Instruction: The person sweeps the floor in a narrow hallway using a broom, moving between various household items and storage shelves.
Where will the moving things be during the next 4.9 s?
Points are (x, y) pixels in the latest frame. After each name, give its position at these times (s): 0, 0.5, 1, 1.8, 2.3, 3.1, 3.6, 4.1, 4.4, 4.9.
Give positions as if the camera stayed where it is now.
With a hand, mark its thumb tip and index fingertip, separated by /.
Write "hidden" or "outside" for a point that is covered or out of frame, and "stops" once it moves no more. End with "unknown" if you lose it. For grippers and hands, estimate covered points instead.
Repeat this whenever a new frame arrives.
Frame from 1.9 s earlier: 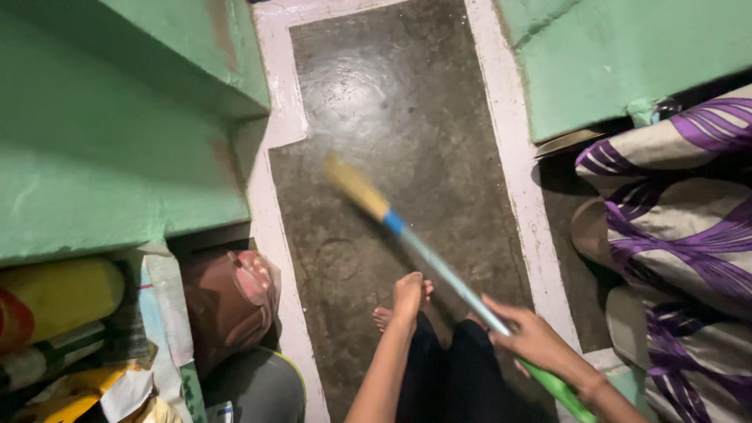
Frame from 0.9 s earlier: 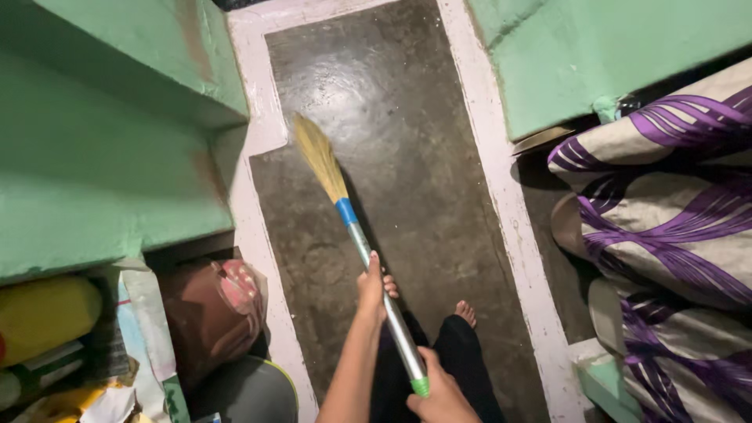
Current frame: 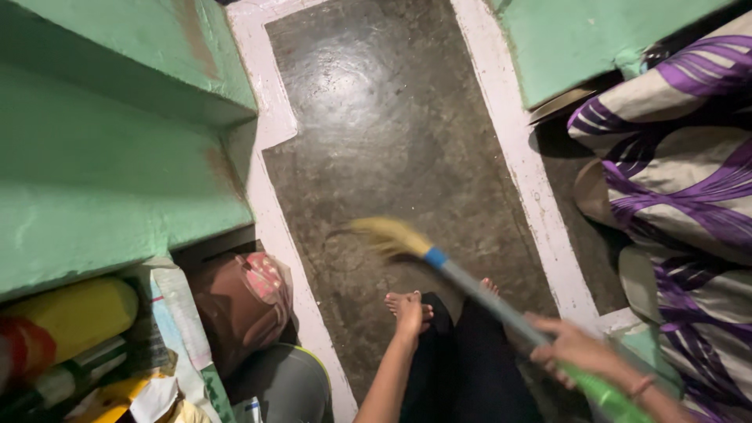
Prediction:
grass broom with metal shaft and green grip: (476, 290) (433, 229) (448, 174) (437, 102) (342, 13) (318, 4) outside outside outside outside
left hand: (417, 294)/(419, 297) (398, 271)/(406, 268) (411, 229)/(417, 232) (370, 142)/(369, 148) (287, 74)/(292, 81) (279, 48)/(275, 55) (243, 6)/(245, 11) outside/(286, 14) outside outside
right hand: (532, 357)/(525, 316) (481, 306)/(479, 263) (421, 261)/(450, 240) (375, 155)/(414, 146) (307, 89)/(340, 63) (258, 75)/(301, 58) (249, 16)/outside outside outside outside

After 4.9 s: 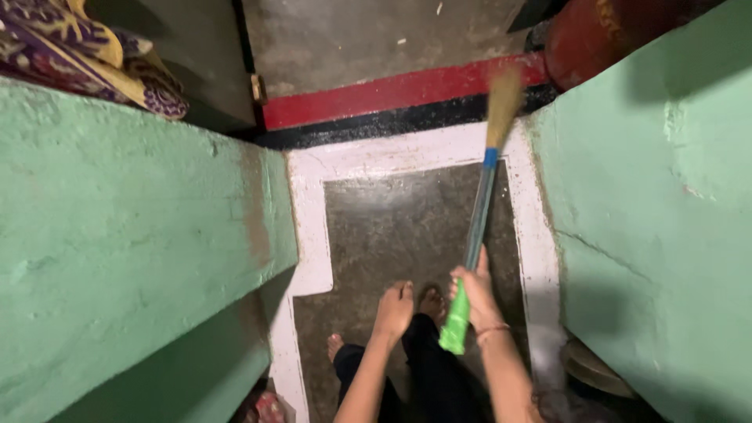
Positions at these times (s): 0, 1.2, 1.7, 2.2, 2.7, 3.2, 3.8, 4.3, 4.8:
grass broom with metal shaft and green grip: (483, 202) (418, 285) (476, 222) (389, 281) (379, 303) outside outside outside (359, 368)
left hand: (408, 282)/(409, 281) (390, 280)/(400, 289) (392, 309)/(395, 308) (396, 318)/(408, 319) (396, 317)/(401, 310) outside outside outside (382, 409)/(387, 409)
right hand: (454, 267)/(479, 239) (487, 370)/(482, 323) (527, 304)/(522, 258) (446, 319)/(436, 289) (440, 415)/(432, 347) outside outside outside outside/(396, 389)

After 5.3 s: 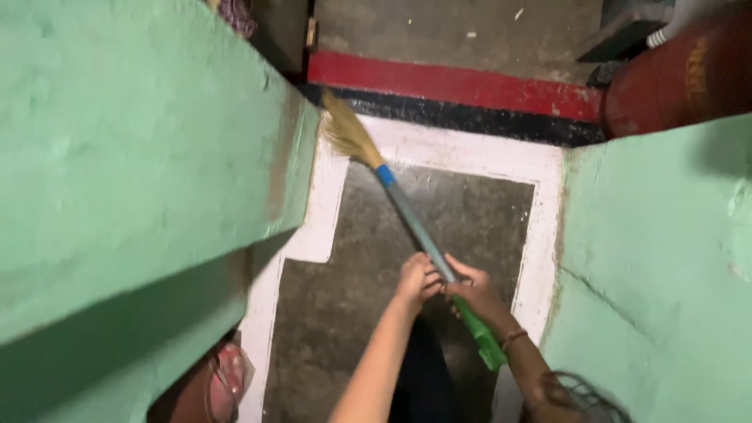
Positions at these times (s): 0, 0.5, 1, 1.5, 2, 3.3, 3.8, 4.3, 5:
grass broom with metal shaft and green grip: (409, 215) (418, 138) (387, 113) (369, 79) (421, 122) outside outside outside outside
left hand: (426, 255)/(433, 254) (416, 197)/(418, 196) (418, 161)/(414, 165) (396, 126)/(375, 123) (377, 169)/(375, 170) (449, 66)/(446, 69) outside outside outside
right hand: (448, 288)/(444, 255) (451, 197)/(449, 173) (420, 175)/(419, 149) (377, 132)/(385, 123) (351, 145)/(379, 156) (461, 28)/(488, 25) outside/(496, 2) outside outside

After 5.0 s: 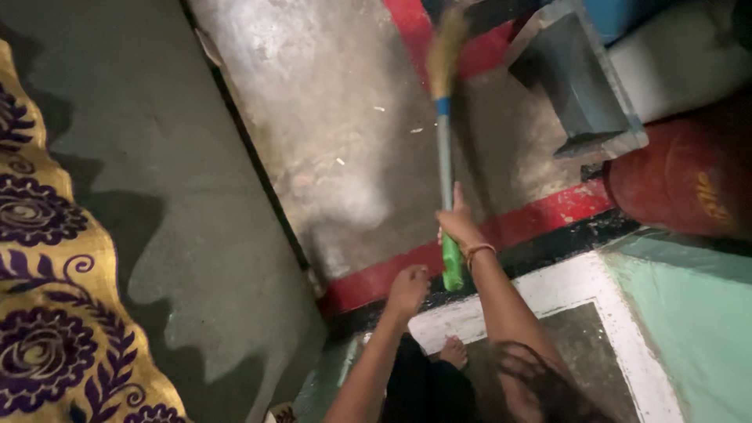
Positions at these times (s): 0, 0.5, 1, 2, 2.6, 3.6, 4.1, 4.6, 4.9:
grass broom with metal shaft and green grip: (445, 150) (442, 204) (487, 285) (376, 250) (384, 259) (429, 157) (383, 166) (453, 234) (417, 135)
left hand: (423, 270)/(429, 270) (409, 267)/(416, 274) (419, 273)/(426, 271) (351, 301)/(358, 298) (351, 309)/(360, 306) (391, 260)/(402, 258) (388, 269)/(398, 254) (444, 300)/(456, 309) (410, 264)/(417, 265)
right hand: (439, 214)/(459, 184) (412, 271)/(446, 243) (424, 311)/(448, 282) (346, 338)/(375, 302) (357, 350)/(386, 309) (433, 263)/(453, 219) (406, 255)/(413, 215) (534, 273)/(509, 243) (504, 214)/(473, 162)

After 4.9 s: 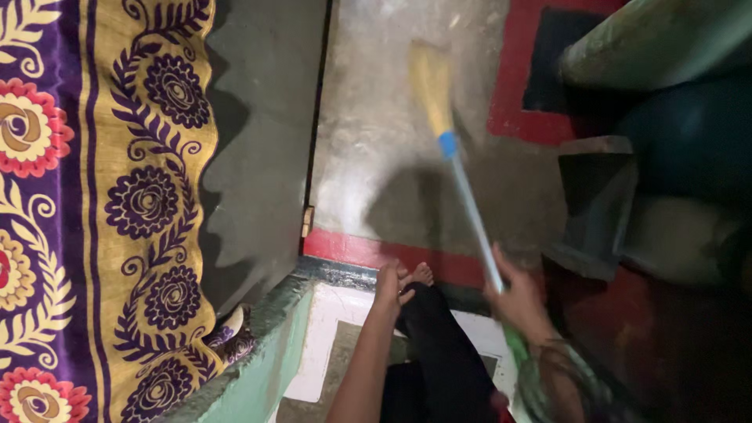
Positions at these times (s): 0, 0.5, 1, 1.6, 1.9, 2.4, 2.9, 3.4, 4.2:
grass broom with metal shaft and green grip: (466, 196) (502, 219) (419, 264) (392, 200) (403, 121) (420, 82) (453, 52) (427, 58) outside
left hand: (396, 262)/(400, 264) (386, 276)/(389, 277) (382, 282)/(385, 281) (405, 239)/(408, 241) (427, 179)/(429, 186) (410, 155)/(405, 154) (423, 150)/(412, 142) (423, 114)/(400, 110) (429, 48)/(422, 35)
right hand: (486, 283)/(490, 242) (522, 298)/(531, 261) (461, 325)/(457, 289) (426, 249)/(422, 221) (417, 189)/(422, 155) (429, 152)/(437, 120) (458, 111)/(469, 88) (438, 124)/(449, 103) (423, 51)/(443, 22)

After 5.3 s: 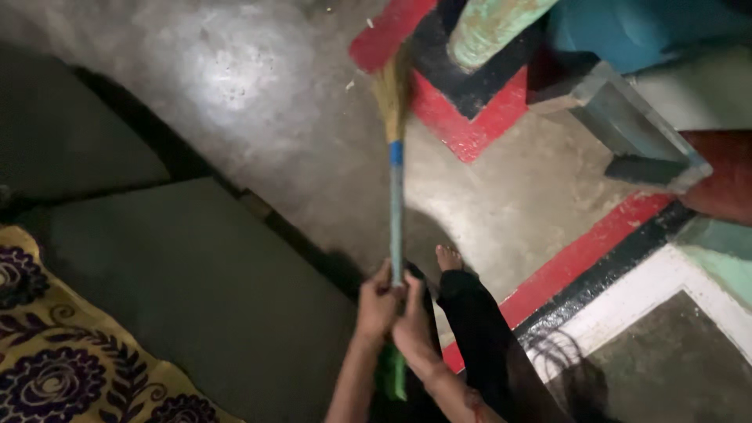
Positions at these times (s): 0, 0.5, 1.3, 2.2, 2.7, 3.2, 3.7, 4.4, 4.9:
grass broom with metal shaft and green grip: (396, 211) (495, 224) (522, 202) (463, 240) (437, 212) (425, 236) (411, 235) (386, 247) (623, 387)
left hand: (397, 294)/(394, 262) (492, 288)/(489, 258) (515, 267)/(508, 258) (454, 303)/(466, 308) (409, 279)/(423, 292) (394, 260)/(403, 272) (394, 280)/(404, 283) (404, 271)/(407, 273) (601, 356)/(597, 345)
right hand: (384, 306)/(404, 281) (485, 313)/(497, 290) (522, 272)/(535, 252) (440, 312)/(460, 295) (413, 281)/(434, 263) (412, 314)/(427, 285) (410, 336)/(426, 306) (400, 367)/(412, 318) outside

